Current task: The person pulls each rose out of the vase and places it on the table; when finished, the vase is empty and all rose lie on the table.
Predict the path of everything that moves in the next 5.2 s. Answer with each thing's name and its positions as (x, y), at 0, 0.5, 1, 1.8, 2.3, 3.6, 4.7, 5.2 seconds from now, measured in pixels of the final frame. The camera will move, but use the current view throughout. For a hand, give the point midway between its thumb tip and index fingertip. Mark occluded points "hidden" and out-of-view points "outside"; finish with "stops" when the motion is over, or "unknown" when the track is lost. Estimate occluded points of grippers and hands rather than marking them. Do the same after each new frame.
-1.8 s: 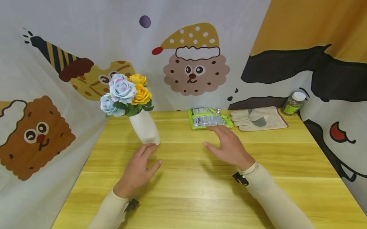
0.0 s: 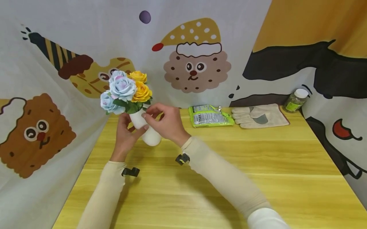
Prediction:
yellow rose: (142, 92) (142, 92) (145, 89) (147, 80) (168, 69) (216, 79) (180, 117) (171, 133)
right hand: (145, 114) (144, 109) (140, 106) (141, 97) (154, 87) (197, 94) (178, 133) (171, 150)

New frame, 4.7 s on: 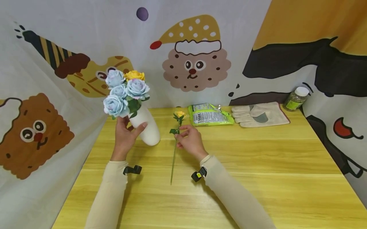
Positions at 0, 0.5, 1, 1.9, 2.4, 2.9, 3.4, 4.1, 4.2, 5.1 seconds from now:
yellow rose: (179, 116) (171, 133) (169, 137) stops
light blue rose: (138, 89) (138, 89) (138, 89) (138, 89) (138, 89) (138, 89) (134, 92) (143, 75) (148, 72) (206, 67)
right hand: (177, 133) (170, 150) (168, 154) (165, 135) (155, 116) (144, 105) (136, 107) (140, 94) (143, 91) (186, 77)

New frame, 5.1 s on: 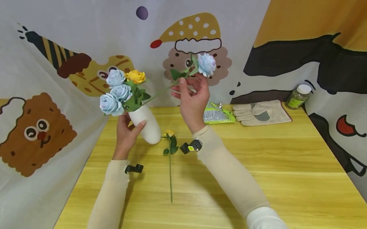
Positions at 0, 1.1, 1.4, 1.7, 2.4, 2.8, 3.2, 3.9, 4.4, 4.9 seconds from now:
light blue rose: (205, 65) (199, 97) (192, 110) (187, 120) (183, 132) (181, 133) stops
right hand: (186, 75) (195, 110) (190, 123) (187, 133) (183, 146) (182, 148) (179, 144) (167, 116) (150, 99) (140, 91)

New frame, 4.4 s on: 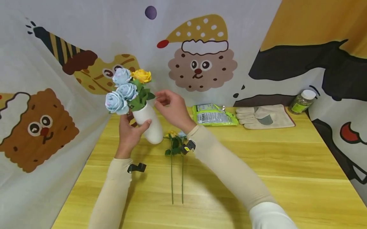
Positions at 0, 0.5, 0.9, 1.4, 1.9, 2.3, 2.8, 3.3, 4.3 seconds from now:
yellow rose: (142, 76) (142, 76) (140, 78) (146, 71) (159, 61) (178, 57) (209, 59) (231, 73) (214, 98)
right hand: (155, 99) (145, 90) (142, 93) (145, 84) (154, 72) (165, 72) (191, 69) (214, 77) (208, 109)

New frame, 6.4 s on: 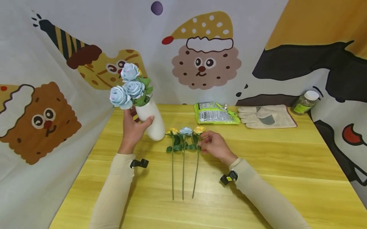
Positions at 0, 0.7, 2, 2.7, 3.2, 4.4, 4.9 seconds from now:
light blue rose: (120, 97) (120, 97) (120, 97) (122, 98) (139, 86) (218, 52) (229, 63)
right hand: (200, 141) (189, 126) (136, 106) (132, 103) (142, 93) (198, 64) (216, 74)

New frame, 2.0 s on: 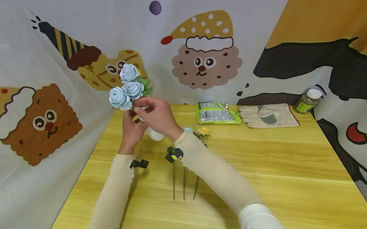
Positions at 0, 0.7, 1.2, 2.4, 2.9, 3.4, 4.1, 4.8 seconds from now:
light blue rose: (119, 98) (122, 99) (138, 87) (217, 51) (229, 62) (221, 81) (220, 109) (216, 129)
right hand: (135, 107) (132, 104) (141, 93) (197, 64) (216, 73) (216, 93) (219, 121) (218, 142)

